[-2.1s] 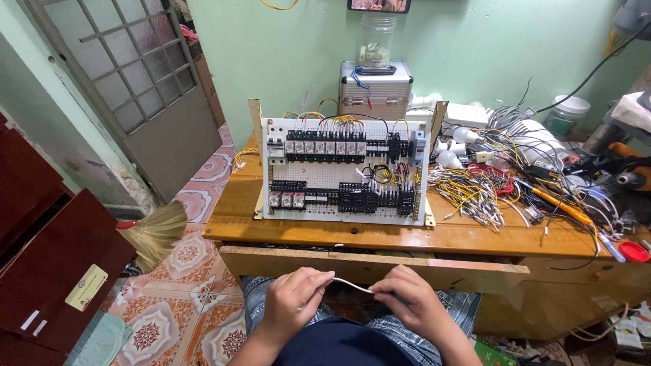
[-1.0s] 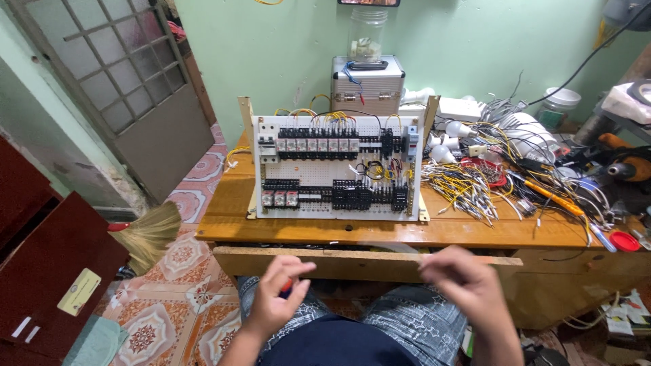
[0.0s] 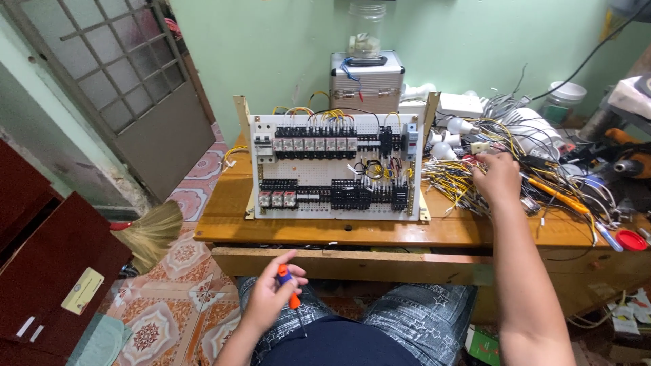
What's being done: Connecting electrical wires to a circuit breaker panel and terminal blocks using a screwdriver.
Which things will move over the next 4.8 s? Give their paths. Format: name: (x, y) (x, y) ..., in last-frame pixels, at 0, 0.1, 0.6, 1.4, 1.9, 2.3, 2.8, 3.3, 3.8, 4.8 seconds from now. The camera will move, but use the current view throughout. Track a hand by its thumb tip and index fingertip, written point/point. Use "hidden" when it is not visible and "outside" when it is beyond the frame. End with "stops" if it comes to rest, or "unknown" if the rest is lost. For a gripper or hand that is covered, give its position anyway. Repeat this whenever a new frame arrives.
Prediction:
orange and blue screwdriver: (291, 293) (296, 291) (298, 290) (340, 157) (358, 153) (364, 154) (373, 154) (382, 155) (334, 171) (349, 201)
short black wire with white ends: hidden hidden hidden hidden hidden hidden hidden hidden (376, 155) (386, 174)
left hand: (295, 281)/(295, 253) (302, 291)/(303, 254) (307, 296)/(309, 261) (350, 157)/(339, 145) (365, 163)/(370, 157) (378, 159)/(383, 156) (387, 160)/(396, 144) (375, 154)/(391, 147) (334, 179)/(334, 153) (349, 217)/(351, 208)
right hand: (474, 168)/(478, 156) (474, 158)/(475, 149) (370, 175)/(369, 169) (364, 163)/(368, 165) (364, 167)/(370, 165) (367, 166)/(371, 167) (363, 163)/(370, 163) (365, 163)/(376, 163) (374, 157)/(375, 158) (409, 171)/(409, 168)

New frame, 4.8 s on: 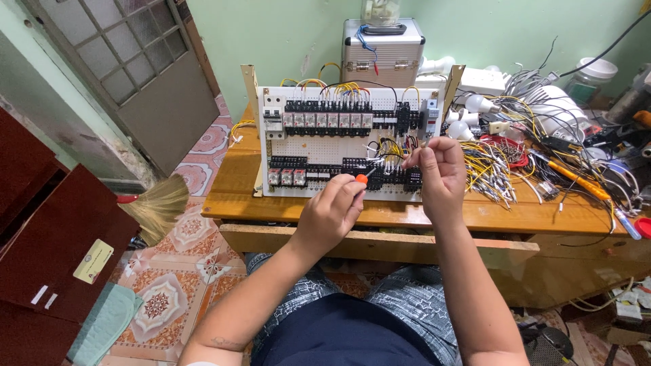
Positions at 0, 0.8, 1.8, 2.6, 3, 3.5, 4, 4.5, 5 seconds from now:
orange and blue screwdriver: (361, 180) (384, 181) stops
short black wire with white ends: (401, 153) (399, 150) (388, 158) (386, 158) (388, 158) (388, 158) (387, 159) (389, 157) (392, 130)
left hand: (361, 196)/(363, 187) (399, 196)/(405, 191) (379, 194)/(386, 190) (385, 191)/(388, 189) (388, 199)/(392, 183) (407, 199)/(388, 185) (400, 199)/(402, 166) (393, 187)/(395, 161) (402, 196)/(402, 164)
right hand: (426, 149)/(426, 146) (423, 160)/(421, 156) (383, 182)/(377, 163) (384, 180)/(376, 163) (383, 180)/(377, 163) (381, 179)/(376, 159) (385, 180)/(376, 164) (386, 184)/(378, 167) (413, 139)/(396, 129)

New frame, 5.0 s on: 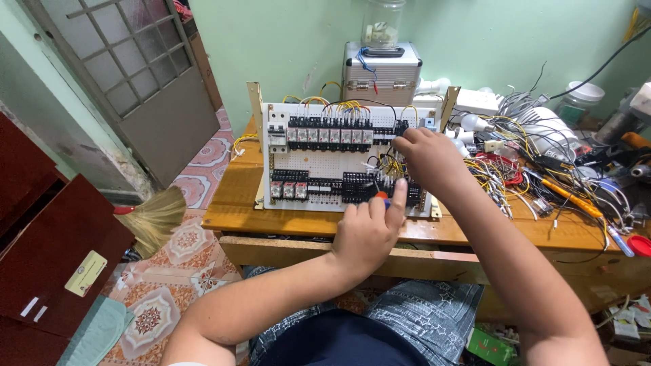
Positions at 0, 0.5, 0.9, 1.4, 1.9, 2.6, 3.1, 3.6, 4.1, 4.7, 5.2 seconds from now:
orange and blue screwdriver: (382, 196) (381, 195) (371, 235) (359, 282) (338, 280) (328, 275) (329, 286) (315, 267) (317, 272) (311, 272) (311, 276)
short black wire with white ends: (393, 148) (403, 129) (415, 175) (411, 269) (382, 284) (372, 260) (376, 284) (371, 258) (370, 264) (370, 263) (372, 270)
left hand: (403, 213)/(404, 182) (387, 208)/(406, 185) (344, 227)/(360, 211) (385, 288)/(387, 260) (351, 268)/(358, 258) (350, 263)/(350, 259) (353, 303)/(353, 302) (335, 264)/(341, 251) (332, 266)/(336, 257) (332, 272)/(339, 271) (332, 279)/(336, 274)
right hand: (413, 157)/(396, 147) (416, 134)/(408, 130) (414, 184)/(413, 171) (408, 267)/(404, 262) (394, 279)/(380, 264) (397, 276)/(378, 282) (393, 276)/(385, 276) (410, 265)/(397, 260) (404, 276)/(399, 271) (412, 262)/(401, 255) (419, 267)/(404, 257)

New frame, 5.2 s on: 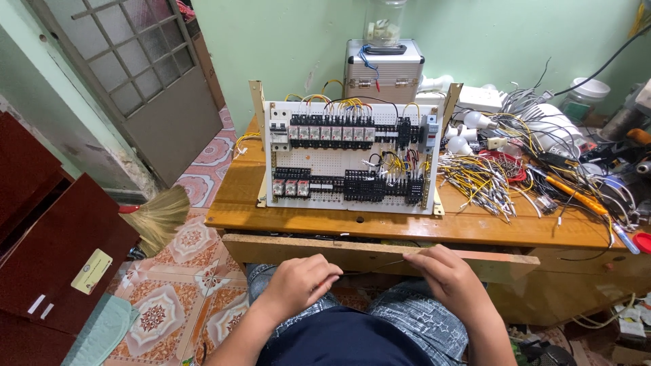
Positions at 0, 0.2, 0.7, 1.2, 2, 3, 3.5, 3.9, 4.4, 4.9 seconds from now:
orange and blue screwdriver: (313, 275) (313, 276) (314, 282) (322, 281) (283, 276) (294, 284) (305, 287) (303, 287) (307, 233) (360, 190)
short black wire with white ends: (374, 268) (371, 270) (375, 299) (382, 276) (504, 183) hidden hidden hidden hidden hidden
left hand: (335, 277)/(339, 272) (329, 271)/(334, 268) (336, 284)/(340, 284) (341, 278)/(347, 275) (305, 270)/(311, 261) (301, 272)/(298, 241) (310, 288)/(313, 252) (310, 288)/(311, 252) (315, 234)/(292, 213) (366, 198)/(359, 198)
right hand: (422, 266)/(406, 256) (417, 267)/(407, 260) (422, 310)/(412, 312) (422, 295)/(413, 292) (510, 196)/(505, 190) (394, 185)/(393, 173) (372, 178)/(369, 173) (400, 164)/(398, 159) (401, 160)/(400, 158) (370, 169)/(367, 165)

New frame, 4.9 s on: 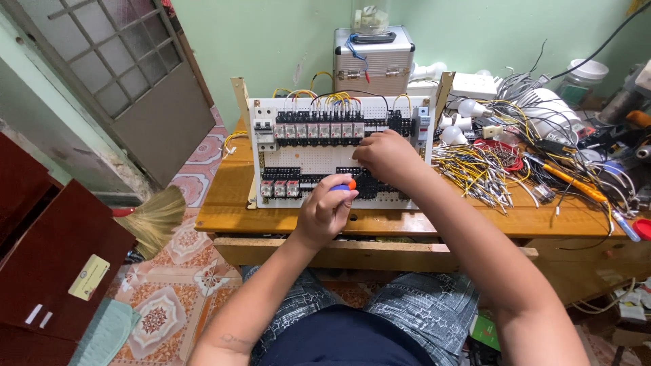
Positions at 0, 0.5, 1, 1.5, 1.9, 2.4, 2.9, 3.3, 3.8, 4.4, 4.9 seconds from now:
orange and blue screwdriver: (348, 186) (357, 198) (362, 192) (367, 186) (366, 184) (371, 190) (346, 215) (323, 237) (325, 256) (338, 270) (350, 288)
short black wire with white ends: (361, 160) (359, 163) (359, 163) (358, 163) (356, 161) (359, 161) (358, 155) (370, 204) (359, 261) (382, 251) (398, 260)
left hand: (355, 194)/(347, 195) (368, 201)/(370, 205) (385, 203)/(378, 201) (373, 197)/(385, 183) (385, 201)/(385, 171) (379, 198)/(395, 170) (366, 209)/(374, 186) (324, 242)/(303, 214) (344, 254)/(350, 248) (361, 264)/(363, 255) (370, 281)/(374, 272)
right hand: (360, 163)/(358, 159) (363, 161)/(360, 166) (359, 162)/(361, 166) (360, 162)/(360, 165) (365, 165)/(359, 165) (366, 162)/(362, 163) (359, 152)/(352, 150) (383, 213)/(373, 210) (382, 271)/(372, 270) (423, 259)/(423, 258) (434, 245)/(433, 238)

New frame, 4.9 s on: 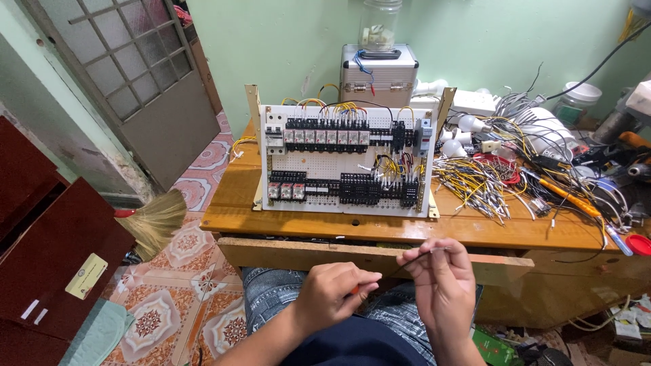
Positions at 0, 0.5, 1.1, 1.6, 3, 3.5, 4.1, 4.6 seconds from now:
orange and blue screwdriver: (355, 291) (361, 306) (355, 308) (349, 301) (335, 271) (317, 261) (354, 189) (365, 188)
short black wire with white ends: (403, 265) (396, 287) (399, 313) (388, 299) hidden hidden hidden hidden
left hand: (375, 285)/(379, 276) (379, 310)/(384, 305) (378, 319)/(381, 316) (371, 309)/(371, 306) (341, 266)/(334, 252) (315, 250)/(312, 242) (352, 197)/(351, 185) (363, 202)/(373, 196)
right hand: (437, 253)/(437, 246) (414, 259)/(407, 256) (435, 285)/(432, 283) (426, 274)/(423, 270) (383, 172)/(386, 158) (379, 177)/(388, 171) (390, 175)/(377, 161) (383, 179)/(375, 170)

